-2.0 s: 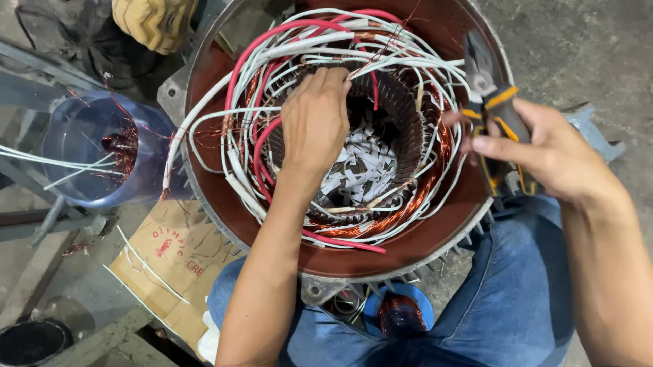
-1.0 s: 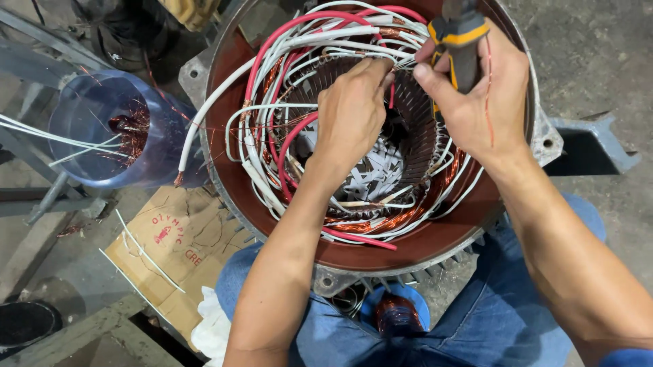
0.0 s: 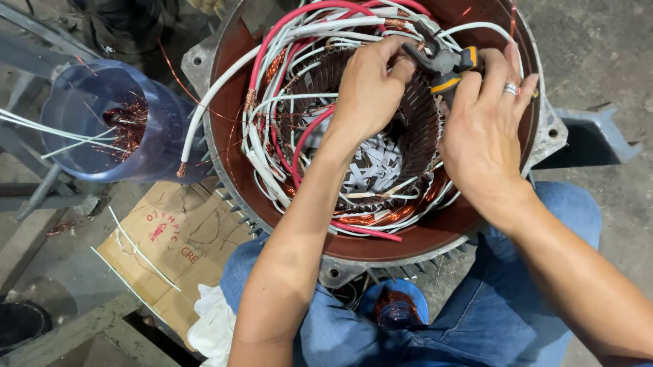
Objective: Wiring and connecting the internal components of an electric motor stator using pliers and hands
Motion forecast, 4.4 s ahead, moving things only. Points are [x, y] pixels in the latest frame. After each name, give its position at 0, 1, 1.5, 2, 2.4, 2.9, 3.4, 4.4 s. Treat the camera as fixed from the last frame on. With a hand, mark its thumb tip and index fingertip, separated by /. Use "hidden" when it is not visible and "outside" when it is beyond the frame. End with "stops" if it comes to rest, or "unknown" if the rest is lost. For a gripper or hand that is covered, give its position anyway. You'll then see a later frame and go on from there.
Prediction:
pliers with black and orange handles: [454, 69] [448, 76] [439, 65] [485, 38] [415, 131] [403, 128] [405, 126] [398, 126]
white wire bundle with copper splice: [416, 47] [411, 51] [408, 43] [383, 55] [374, 77] [371, 76] [371, 81] [370, 74]
short copper wire offcut: [512, 31] [505, 52] [482, 50] hidden hidden hidden hidden hidden
left hand: [408, 64]/[422, 59] [412, 70]/[411, 80] [409, 58]/[416, 60] [372, 64]/[384, 66] [371, 82]/[377, 84] [366, 82]/[370, 89] [367, 86]/[373, 95] [365, 80]/[364, 91]
right hand: [452, 103]/[466, 89] [455, 105]/[461, 102] [421, 96]/[460, 79] [462, 84]/[503, 80] [401, 148]/[420, 155] [388, 145]/[398, 153] [391, 144]/[400, 155] [379, 145]/[397, 154]

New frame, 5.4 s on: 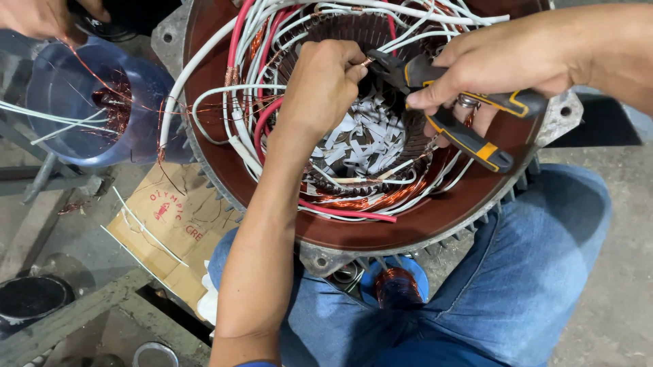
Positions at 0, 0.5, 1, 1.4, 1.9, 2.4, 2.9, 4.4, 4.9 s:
pliers with black and orange handles: [441, 92] [452, 88] [403, 102] [395, 98] [387, 93] [381, 86] [452, 84] [419, 94] [388, 98]
white wire bundle with copper splice: [367, 61] [372, 70] [364, 47] [363, 40] [356, 30] [359, 31] [357, 40] [362, 50] [352, 44]
left hand: [361, 70]/[361, 81] [360, 80]/[358, 93] [364, 55]/[353, 79] [357, 47]/[343, 68] [351, 36]/[336, 62] [354, 42]/[345, 65] [353, 50]/[358, 56] [355, 57]/[348, 68] [348, 52]/[340, 72]
right hand: [407, 106]/[425, 126] [406, 98]/[448, 126] [387, 126]/[407, 125] [381, 120]/[372, 109] [370, 116]/[378, 118] [365, 105]/[370, 95] [432, 101]/[447, 112] [408, 111]/[428, 126] [381, 116]/[393, 126]

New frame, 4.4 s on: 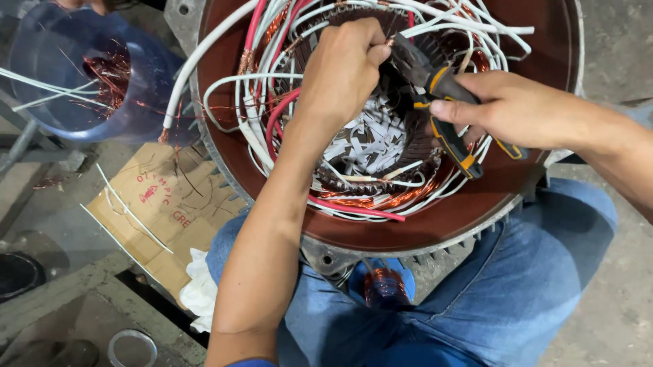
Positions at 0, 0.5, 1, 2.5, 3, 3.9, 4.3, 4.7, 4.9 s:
pliers with black and orange handles: [441, 94] [411, 94] [577, 211] outside stops
white wire bundle with copper splice: [391, 42] [381, 35] [402, 25] hidden hidden hidden hidden hidden hidden
red and white wire bundle with copper splice: [292, 90] [292, 90] [292, 90] [389, 35] [416, 56] [429, 50] [418, 45] [419, 48] [417, 54]
left hand: [383, 48]/[374, 60] [376, 43]/[366, 63] [403, 34]/[391, 33] [373, 55]/[360, 33] [393, 62]/[379, 51] [406, 61]/[377, 64] [366, 52]/[369, 60] [393, 65]/[368, 62] [415, 83]/[387, 45]
right hand: [432, 109]/[449, 127] [402, 112]/[412, 124] [569, 226]/[568, 221] [562, 74]/[588, 50] [416, 54]/[418, 36] [428, 54]/[423, 37] [418, 37]/[416, 36] [421, 47]/[419, 39] [420, 49]/[417, 44]

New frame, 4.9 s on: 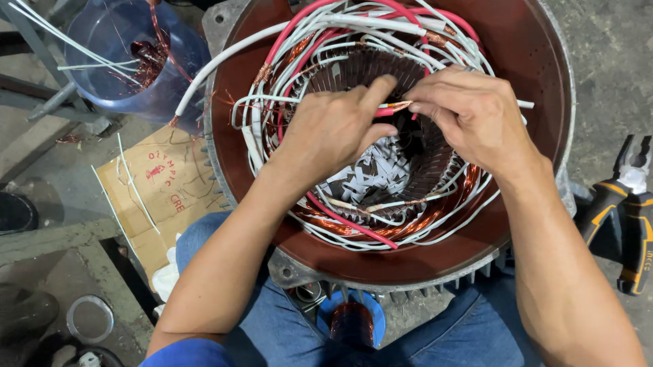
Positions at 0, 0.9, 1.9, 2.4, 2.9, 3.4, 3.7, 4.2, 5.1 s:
red and white wire bundle with copper splice: [396, 106] [384, 99] [398, 113] [380, 123] [380, 117] [394, 103] [386, 104] stops
thin copper binding wire: hidden hidden hidden hidden [323, 115] [357, 92] [351, 98] [339, 101] [355, 100]
left hand: [402, 131]/[384, 92] [387, 108]/[383, 99] [388, 120]/[397, 99] [366, 112]/[331, 123] [333, 114]/[329, 119] [337, 56]/[336, 54] [320, 115]/[319, 106] [317, 106]/[316, 99] [315, 134]/[336, 110]
right hand: [410, 102]/[409, 98] [406, 89]/[396, 87] [405, 110]/[404, 128] [404, 118]/[394, 131] [411, 121]/[392, 121] [420, 108]/[410, 105] [419, 106]/[412, 104] [413, 120]/[405, 106] [415, 124]/[407, 102]

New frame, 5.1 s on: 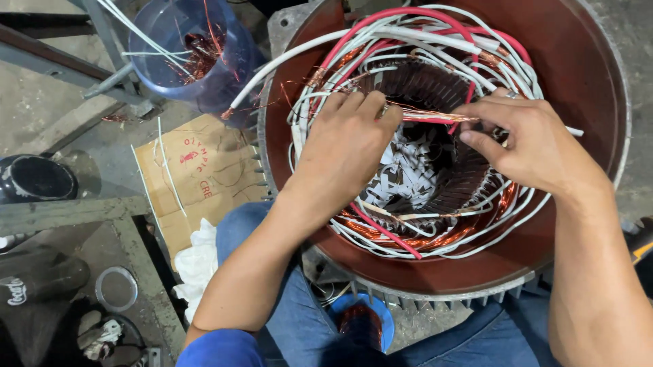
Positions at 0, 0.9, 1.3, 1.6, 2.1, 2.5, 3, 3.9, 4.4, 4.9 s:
red and white wire bundle with copper splice: [437, 116] [436, 119] [433, 115] [437, 114] [436, 117] [432, 120] [436, 117] [445, 117] [439, 111] [438, 103]
thin copper binding wire: [410, 108] [422, 157] [397, 164] [385, 160] [370, 160] [370, 151] [397, 145] [427, 128] [434, 125] [438, 127]
left hand: [366, 137]/[390, 115] [359, 264]/[377, 231] [346, 270]/[342, 233] [334, 308]/[328, 270] [261, 181]/[266, 154] [273, 164]/[274, 153] [246, 134]/[250, 142] [425, 147]/[408, 133] [426, 138]/[429, 128] [442, 146]/[437, 131]
right hand: [463, 136]/[456, 115] [461, 121]/[453, 111] [456, 121]/[452, 110] [458, 119]/[454, 105] [457, 124]/[452, 110] [457, 126]/[446, 115] [459, 124]/[455, 107] [466, 123]/[455, 107] [459, 113]/[457, 105] [459, 105]/[456, 94]

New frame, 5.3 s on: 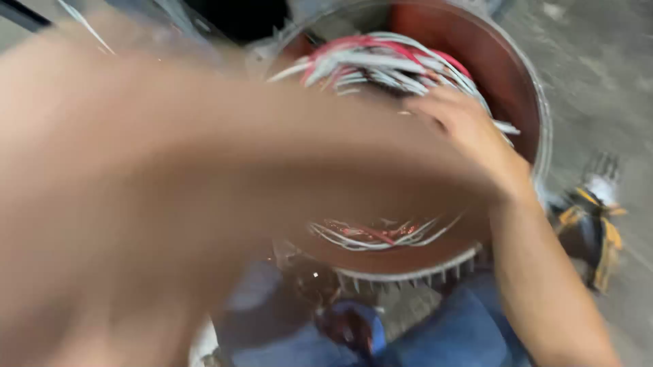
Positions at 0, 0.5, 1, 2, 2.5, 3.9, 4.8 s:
red and white wire bundle with copper splice: [391, 114] [404, 116] [410, 113] [398, 103] [406, 100] [392, 109] [385, 109]
thin copper binding wire: [383, 143] [380, 157] [394, 175] [430, 225] hidden hidden hidden
left hand: [251, 35]/outside [400, 118]/[402, 121] [402, 116]/[409, 120] [396, 114]/[392, 110] [392, 115]/[389, 112] [392, 114]/[376, 117] [374, 118]/[362, 121]
right hand: [416, 123]/[401, 112] [412, 120]/[411, 104] [398, 142]/[382, 148] [394, 150]/[389, 148] [387, 141]/[391, 141] [396, 123]/[397, 136] [409, 133]/[413, 125]

